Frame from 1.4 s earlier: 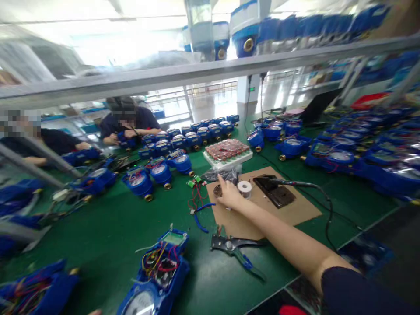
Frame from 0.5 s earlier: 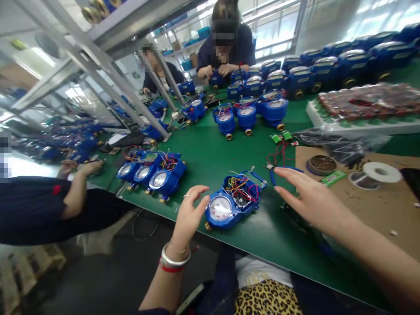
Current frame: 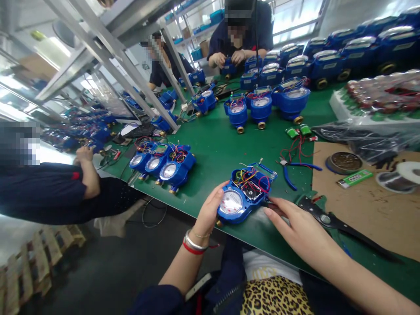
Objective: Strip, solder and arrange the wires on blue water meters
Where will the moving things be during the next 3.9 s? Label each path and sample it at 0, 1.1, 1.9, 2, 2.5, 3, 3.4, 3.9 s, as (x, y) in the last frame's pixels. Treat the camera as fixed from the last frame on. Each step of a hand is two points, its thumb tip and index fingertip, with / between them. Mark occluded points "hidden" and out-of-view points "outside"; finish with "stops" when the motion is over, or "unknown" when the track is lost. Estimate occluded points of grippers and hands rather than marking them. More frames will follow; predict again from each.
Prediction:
blue water meter with loose wires: (243, 195) (251, 193) stops
left hand: (222, 190)/(228, 183) (221, 174)/(222, 175) (226, 192)/(227, 193) (226, 192)/(227, 195) (226, 184)/(226, 190) (221, 178)/(222, 184) (231, 163)/(229, 171) (226, 167)/(225, 174)
right hand: (264, 209)/(265, 200) (259, 184)/(257, 174) (259, 184)/(257, 174) (258, 184)/(256, 175) (259, 185)/(256, 175) (257, 186)/(256, 175) (259, 184)/(256, 175) (233, 155)/(230, 161)

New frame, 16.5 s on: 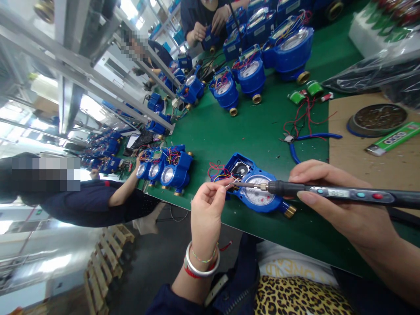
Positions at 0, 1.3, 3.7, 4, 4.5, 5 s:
blue water meter with loose wires: (252, 184) (252, 184) (253, 185) (241, 195) (238, 191) (231, 159)
left hand: (225, 185)/(226, 187) (226, 185)/(228, 187) (214, 191)/(219, 190) (191, 203)/(195, 197) (207, 205)/(203, 194) (226, 189)/(214, 171)
right hand: (294, 192)/(297, 186) (303, 188)/(304, 181) (317, 204)/(308, 190) (250, 188)/(255, 165) (233, 190)/(240, 164) (237, 162)/(226, 141)

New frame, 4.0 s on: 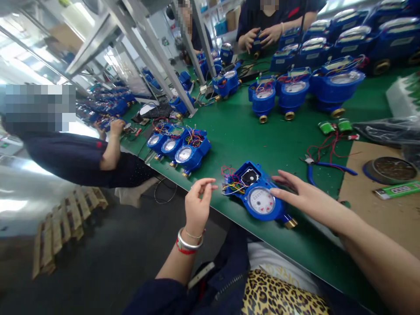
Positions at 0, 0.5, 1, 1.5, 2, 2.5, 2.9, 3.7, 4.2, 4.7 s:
blue water meter with loose wires: (256, 193) (254, 189) (255, 159) (259, 162) (259, 165) (258, 166) (259, 165) (258, 164) stops
left hand: (211, 185)/(214, 181) (217, 193)/(216, 182) (240, 184)/(233, 165) (235, 186)/(236, 180) (234, 185)/(235, 179) (232, 183)/(234, 178) (248, 208)/(257, 200) (253, 198)/(258, 197) (251, 199)/(256, 199) (234, 203)/(237, 200)
right hand: (272, 189)/(276, 171) (253, 186)/(262, 166) (261, 163)/(257, 141) (269, 186)/(262, 179) (252, 194)/(251, 187) (255, 189)/(253, 190) (254, 193)/(252, 197) (256, 186)/(255, 190) (264, 186)/(261, 188) (391, 250)/(370, 245)

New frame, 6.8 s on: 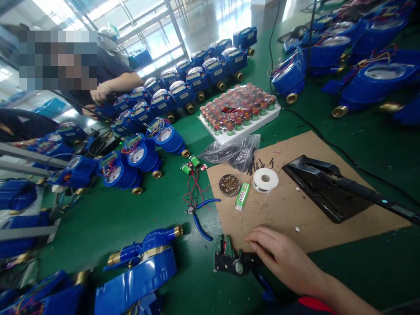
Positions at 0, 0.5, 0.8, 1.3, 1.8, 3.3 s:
blue water meter with loose wires: (138, 276) (140, 277) (138, 284) (137, 287) (134, 291) (128, 304)
green lighter: (242, 196) (242, 197) (249, 203) (188, 300) outside outside
right hand: (254, 244)/(246, 247) (258, 217)/(240, 206) (251, 207)/(248, 204) outside outside outside

